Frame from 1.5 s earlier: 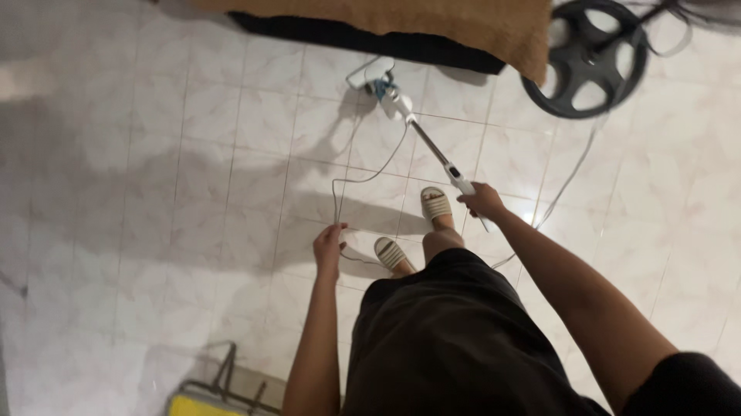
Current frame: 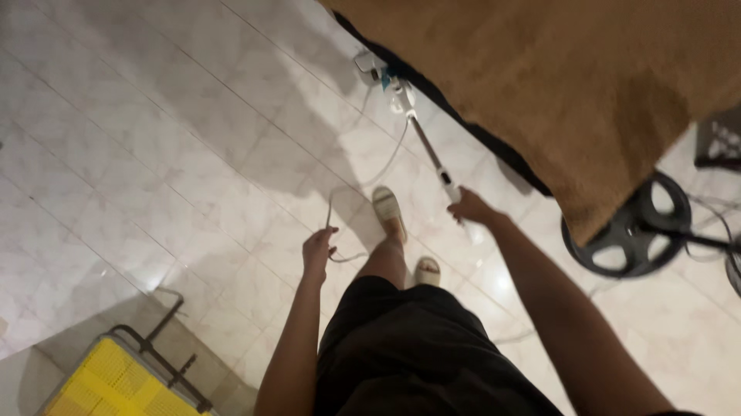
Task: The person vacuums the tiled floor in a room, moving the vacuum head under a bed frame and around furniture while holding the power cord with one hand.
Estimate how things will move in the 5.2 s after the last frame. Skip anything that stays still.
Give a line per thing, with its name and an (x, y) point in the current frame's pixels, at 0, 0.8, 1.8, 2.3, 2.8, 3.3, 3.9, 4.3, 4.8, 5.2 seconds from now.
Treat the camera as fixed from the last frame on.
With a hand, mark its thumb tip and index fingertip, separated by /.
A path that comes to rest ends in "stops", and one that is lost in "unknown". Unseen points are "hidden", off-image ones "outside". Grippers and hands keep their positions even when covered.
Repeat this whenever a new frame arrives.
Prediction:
white stick vacuum cleaner: (415, 122) (444, 170) (328, 90) (411, 191) (524, 307) (652, 404) outside outside outside outside
grey vacuum power cord: (328, 224) (354, 214) (300, 218) (383, 285) (495, 343) outside outside outside outside hidden
left hand: (329, 227)/(336, 228) (348, 177)/(356, 184) (307, 220)/(314, 221) (375, 275)/(381, 271) (560, 347)/(553, 324) outside outside outside outside outside
right hand: (448, 209)/(454, 189) (548, 249)/(537, 227) (375, 141)/(375, 137) (481, 228)/(477, 214) (573, 360)/(559, 331) outside outside outside outside outside

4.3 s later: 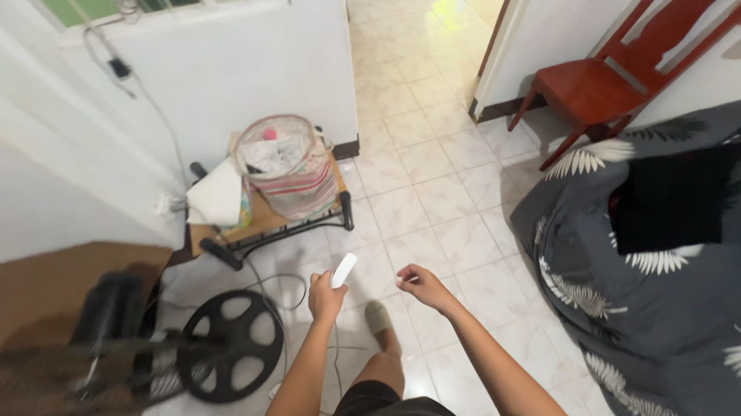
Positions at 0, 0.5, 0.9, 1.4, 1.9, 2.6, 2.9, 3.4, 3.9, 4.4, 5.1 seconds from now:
white stick vacuum cleaner: (340, 275) (346, 174) (331, 134) (327, 104) (322, 108) (347, 181) (343, 207) (335, 271) (324, 377) outside outside
grey vacuum power cord: (337, 352) (352, 229) hidden hidden hidden (369, 250) (378, 281) (417, 345) outside outside outside
left hand: (345, 287)/(330, 273) (351, 186)/(336, 175) (340, 142)/(324, 137) (336, 111)/(318, 106) (331, 113)/(316, 111) (358, 180)/(345, 174) (354, 291)/(357, 286) (394, 377)/(395, 368) outside outside outside
right hand: (400, 281)/(402, 276) (394, 158)/(395, 151) (353, 18)/(357, 1) outside outside (359, 153)/(348, 153) (345, 193)/(342, 194) (330, 220)/(318, 231) (339, 342)/(321, 348) (282, 366)/(261, 380) outside

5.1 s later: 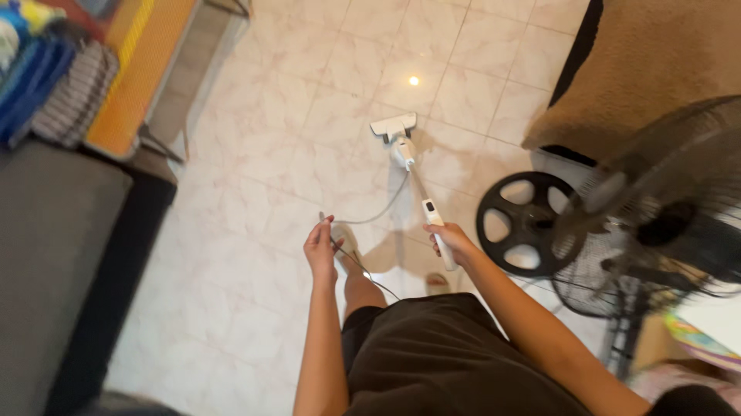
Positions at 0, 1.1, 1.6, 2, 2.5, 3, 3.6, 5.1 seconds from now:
white stick vacuum cleaner: (416, 179) outside outside outside outside outside outside outside
grey vacuum power cord: (333, 237) outside outside outside outside outside outside outside
left hand: (325, 223)/(330, 218) outside outside outside outside outside outside outside
right hand: (425, 226)/(430, 232) (395, 14)/(396, 23) outside outside outside outside outside outside

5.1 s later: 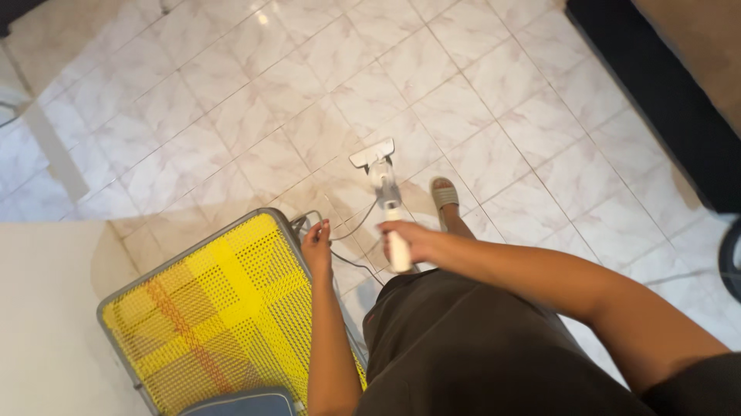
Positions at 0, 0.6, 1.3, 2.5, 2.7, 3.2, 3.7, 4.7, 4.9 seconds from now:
white stick vacuum cleaner: (387, 194) (370, 146) (428, 87) (498, 37) (533, 13) outside outside outside outside
grey vacuum power cord: (326, 237) (291, 267) (329, 213) (375, 123) (396, 80) outside outside outside outside
left hand: (327, 224)/(326, 222) (295, 266)/(296, 262) (330, 224)/(329, 221) (373, 129)/(374, 133) (392, 84)/(393, 89) outside outside outside outside
right hand: (378, 227)/(388, 234) (323, 169)/(322, 180) (411, 117)/(415, 125) (457, 52)/(453, 63) (485, 27)/(482, 39) (575, 48)/(576, 58) outside outside outside

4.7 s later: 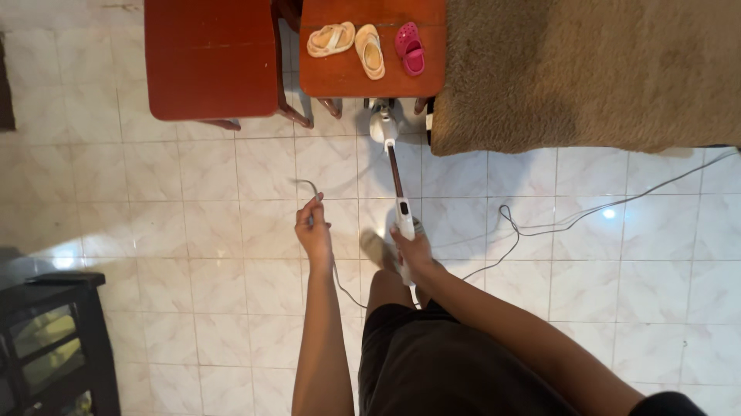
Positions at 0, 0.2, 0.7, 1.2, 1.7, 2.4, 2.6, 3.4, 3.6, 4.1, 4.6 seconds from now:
white stick vacuum cleaner: (394, 165) (390, 143) (379, 126) (388, 171) (393, 213) (395, 193) (391, 186) (372, 152) (383, 199) (407, 306) (374, 278)
grey vacuum power cord: (315, 199) (300, 197) (310, 233) (310, 248) (310, 291) (329, 244) (342, 243) (302, 269) (309, 278) (306, 316) (288, 337)
left hand: (318, 204)/(322, 197) (301, 206)/(304, 199) (312, 238)/(312, 240) (314, 250)/(314, 262) (312, 293)/(315, 305) (331, 243)/(333, 250) (344, 249)/(346, 248) (302, 274)/(305, 273) (309, 285)/(311, 282) (306, 317)/(308, 317) (289, 341)/(291, 338)
right hand: (391, 230)/(396, 241) (385, 210)/(394, 218) (376, 188)/(387, 197) (383, 236)/(396, 249) (385, 275)/(389, 287) (417, 272)/(420, 263) (414, 269)/(417, 261) (390, 206)/(398, 211) (405, 268)/(410, 258) (448, 372)/(447, 361) (408, 330)/(411, 327)

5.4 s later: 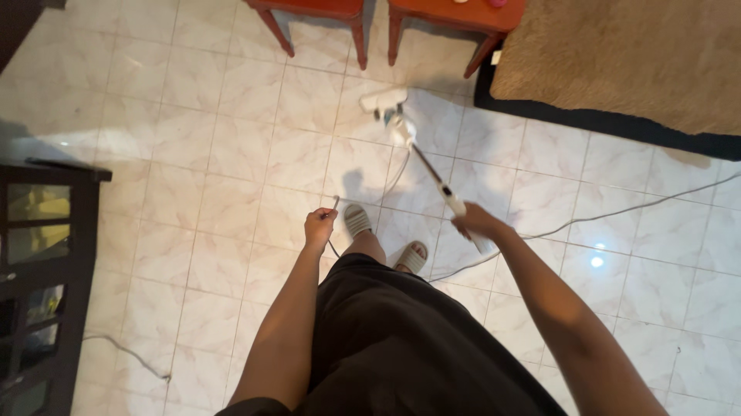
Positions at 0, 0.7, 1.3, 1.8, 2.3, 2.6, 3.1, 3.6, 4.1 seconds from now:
white stick vacuum cleaner: (423, 159) (402, 167) (286, 97) (293, 47) (293, 45) (299, 45) (288, 60) (253, 96) (280, 34)
grey vacuum power cord: (333, 210) (309, 209) (239, 182) (243, 149) (205, 80) (210, 86) (222, 135) (191, 153) (200, 150)
left hand: (335, 213)/(334, 215) (309, 211)/(309, 214) (243, 184)/(247, 188) (246, 154)/(247, 155) (206, 83)/(209, 84) (210, 88)/(215, 92) (220, 138)/(222, 141) (192, 156)/(196, 162) (198, 151)/(204, 157)
right hand: (453, 221)/(455, 217) (457, 221)/(460, 218) (266, 150)/(272, 163) (285, 108)/(293, 117) (274, 99)/(280, 105) (286, 96)/(289, 102) (290, 121)/(293, 125) (215, 145)/(216, 152) (249, 74)/(248, 82)

